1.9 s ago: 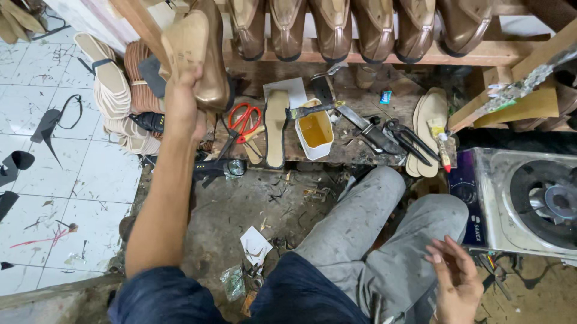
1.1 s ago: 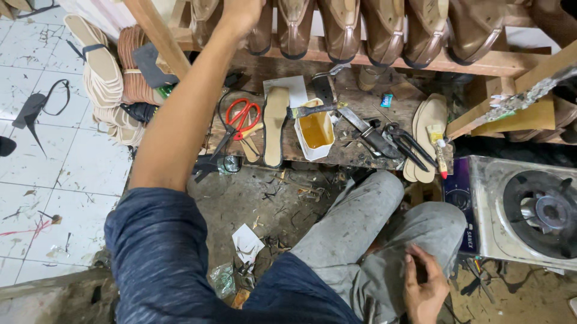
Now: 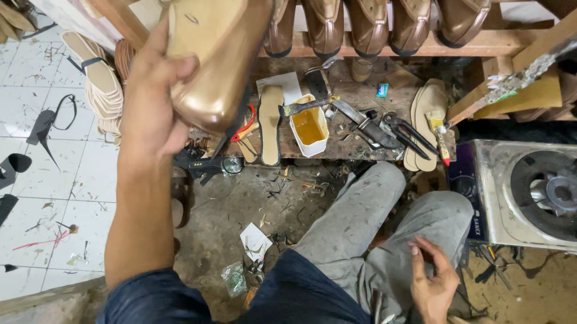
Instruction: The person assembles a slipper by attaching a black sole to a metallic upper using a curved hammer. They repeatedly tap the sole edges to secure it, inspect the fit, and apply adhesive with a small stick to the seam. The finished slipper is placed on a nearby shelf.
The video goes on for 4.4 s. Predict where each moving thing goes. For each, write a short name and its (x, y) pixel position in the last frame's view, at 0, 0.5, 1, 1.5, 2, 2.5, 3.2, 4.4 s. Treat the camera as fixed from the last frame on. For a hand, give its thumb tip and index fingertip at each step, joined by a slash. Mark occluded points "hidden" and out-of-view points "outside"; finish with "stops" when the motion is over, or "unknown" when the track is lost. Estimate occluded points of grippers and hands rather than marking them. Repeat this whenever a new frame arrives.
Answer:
bronze slipper on a wooden last: (215, 59) (404, 249) (435, 255) (446, 256) (459, 268) (425, 249) (423, 245) (426, 230)
left hand: (192, 69)/(186, 16) (379, 206)/(403, 200) (456, 263)/(470, 225) (455, 272)/(472, 230) (475, 224)/(472, 235) (447, 212)/(440, 230) (449, 211)/(440, 227) (444, 190)/(437, 209)
right hand: (415, 246)/(417, 236) (400, 243)/(467, 243) (387, 276)/(433, 240) (388, 263)/(451, 244) (399, 246)/(490, 245) (416, 275)/(445, 230) (422, 274)/(445, 229) (429, 255)/(450, 216)

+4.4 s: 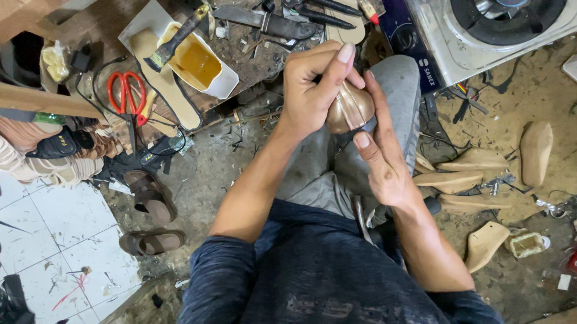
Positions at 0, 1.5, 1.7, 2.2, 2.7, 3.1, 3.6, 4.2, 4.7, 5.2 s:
bronze slipper on a wooden last: (349, 110) (346, 130) (348, 140) (376, 140) (383, 131) (385, 133) (363, 130) (344, 168) (363, 191) (303, 157)
left hand: (348, 50)/(356, 78) (359, 156)/(347, 102) (361, 167)/(353, 114) (354, 183)/(334, 122) (329, 120)/(316, 75) (354, 128)/(330, 78) (299, 93)/(321, 72) (265, 88)/(301, 98) (332, 164)/(363, 139) (311, 143)/(304, 105)
right hand: (358, 137)/(373, 78) (363, 151)/(364, 105) (362, 162)/(369, 109) (380, 171)/(429, 132) (401, 177)/(397, 138) (410, 178)/(383, 137) (377, 186)/(408, 155) (379, 198)/(389, 200) (359, 199)/(399, 140) (341, 90)/(336, 78)

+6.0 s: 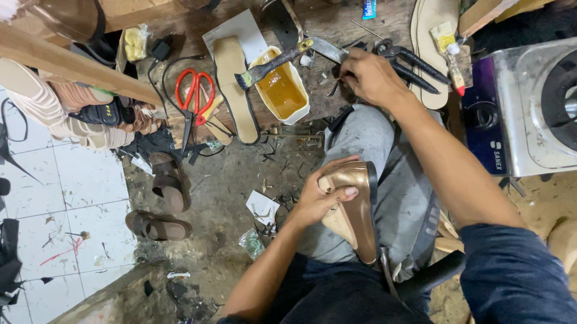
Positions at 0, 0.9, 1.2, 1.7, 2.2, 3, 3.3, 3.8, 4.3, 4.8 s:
bronze slipper on a wooden last: (353, 209) (373, 208) (380, 206) (378, 210) (376, 211) stops
thin wooden glue stick: hidden (409, 113) (456, 75) outside hidden hidden outside outside outside outside
left hand: (356, 193)/(357, 159) (395, 145)/(395, 117) (406, 156)/(403, 144) (408, 156)/(402, 150) (405, 155)/(400, 151) stops
right hand: (345, 78)/(341, 71) (430, 112)/(424, 102) outside/(556, 6) (559, 8)/(552, 8) outside/(548, 1) outside outside/(554, 6) (568, 4)/(536, 22) outside/(530, 24) outside/(557, 8)

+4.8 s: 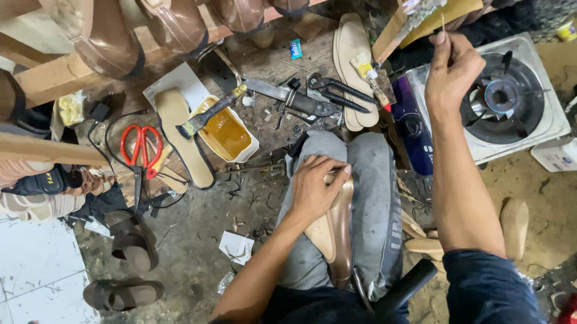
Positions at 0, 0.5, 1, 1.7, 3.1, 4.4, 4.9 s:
bronze slipper on a wooden last: (332, 229) (332, 231) (333, 231) (333, 233) (338, 259) stops
thin wooden glue stick: (443, 22) (435, 32) (426, 42) (414, 56) (372, 185) (356, 187) (338, 199)
left hand: (348, 171)/(343, 167) (347, 170)/(343, 168) (348, 168)/(344, 166) (345, 167)/(341, 162) (353, 183)/(356, 177) (350, 190)/(354, 181) (308, 162)/(312, 159)
right hand: (446, 32)/(434, 37) (433, 33)/(426, 47) (438, 11)/(421, 38) (413, 58)/(401, 75) (388, 192)/(379, 219) (360, 192)/(346, 201) (348, 201)/(341, 199)

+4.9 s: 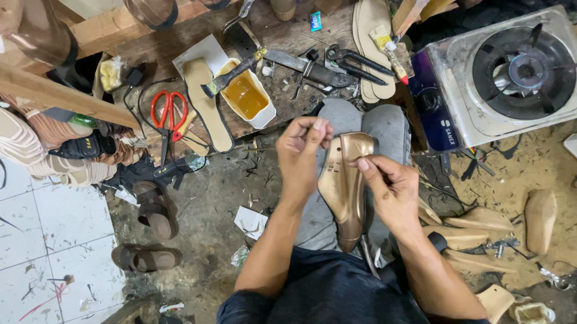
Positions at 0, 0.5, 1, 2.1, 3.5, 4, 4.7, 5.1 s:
bronze slipper on a wooden last: (346, 189) (346, 189) (345, 189) (332, 188) (211, 248) (196, 234) (203, 228) (197, 226)
thin wooden glue stick: (352, 162) (358, 150) (400, 133) hidden (320, 67) (259, 71) (256, 87) (261, 90)
left hand: (323, 124)/(328, 122) (343, 145)/(344, 140) (347, 136)/(336, 120) (346, 191)/(312, 151) (281, 210)/(227, 186) (288, 213)/(235, 186) (299, 222)/(242, 194) (294, 223)/(237, 196)
right hand: (361, 163)/(354, 162) (370, 158)/(366, 152) (419, 133)/(413, 132) (491, 116)/(490, 107) (342, 64)/(333, 70) (267, 68)/(262, 67) (261, 86)/(258, 78) (263, 89)/(262, 81)

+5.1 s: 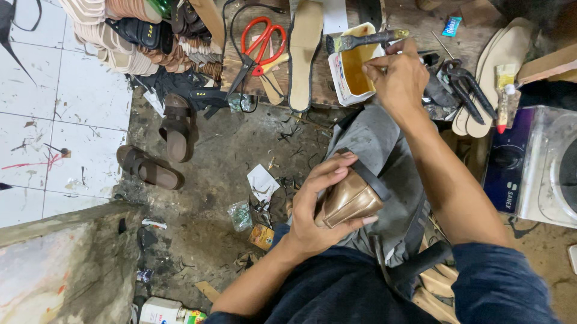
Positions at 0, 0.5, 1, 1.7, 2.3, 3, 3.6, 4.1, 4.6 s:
bronze slipper on a wooden last: (352, 195) (340, 188) (343, 168) (387, 185) (401, 205) (417, 229) (419, 229) (418, 228) (403, 215)
thin wooden glue stick: (363, 70) (378, 66) (409, 81) (462, 214) (458, 229) (476, 260) (474, 258) (477, 259) outside
left hand: (374, 220)/(343, 172) (363, 213)/(329, 164) (363, 188)/(331, 141) (401, 208)/(383, 161) (415, 229)/(404, 188) (423, 248)/(431, 232) (423, 250)/(430, 231) (425, 247)/(430, 232) (422, 242)/(407, 206)
right hand: (367, 70)/(370, 61) (390, 66)/(395, 57) (424, 83)/(426, 75) (490, 237)/(496, 231) (483, 245)/(493, 244) (492, 268)/(509, 272) (489, 264)/(507, 270) (501, 265)/(507, 267) outside

